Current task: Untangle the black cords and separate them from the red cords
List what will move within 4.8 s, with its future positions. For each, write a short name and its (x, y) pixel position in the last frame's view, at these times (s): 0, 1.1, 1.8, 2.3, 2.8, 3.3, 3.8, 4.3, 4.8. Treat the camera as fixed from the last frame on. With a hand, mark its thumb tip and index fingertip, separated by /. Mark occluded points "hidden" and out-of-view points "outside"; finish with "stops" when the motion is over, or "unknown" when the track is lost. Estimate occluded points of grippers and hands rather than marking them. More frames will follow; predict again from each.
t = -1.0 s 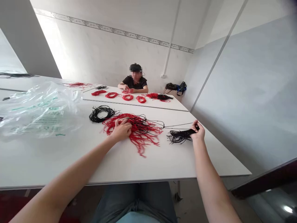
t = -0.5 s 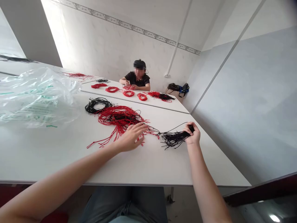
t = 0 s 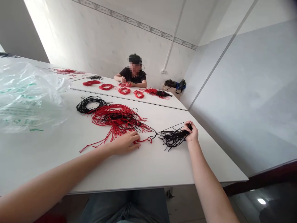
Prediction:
bundle of black cords: (175, 136) (187, 134) (163, 125) (160, 122) (173, 114) (163, 115) (168, 114) (164, 120) (176, 116)
left hand: (141, 145)/(140, 144) (141, 145)/(134, 149) (139, 146)/(132, 149) (139, 146)/(132, 149) (139, 141)/(134, 143) (139, 137)/(139, 125) (140, 140)/(143, 138) (143, 138)/(143, 141) (136, 131)/(142, 123)
right hand: (190, 121)/(191, 122) (181, 126)/(185, 129) (146, 123)/(156, 124) (147, 122)/(156, 122) (176, 100)/(177, 103) (168, 97)/(168, 101) (175, 90)/(178, 100) (172, 91)/(175, 100) (186, 92)/(186, 100)

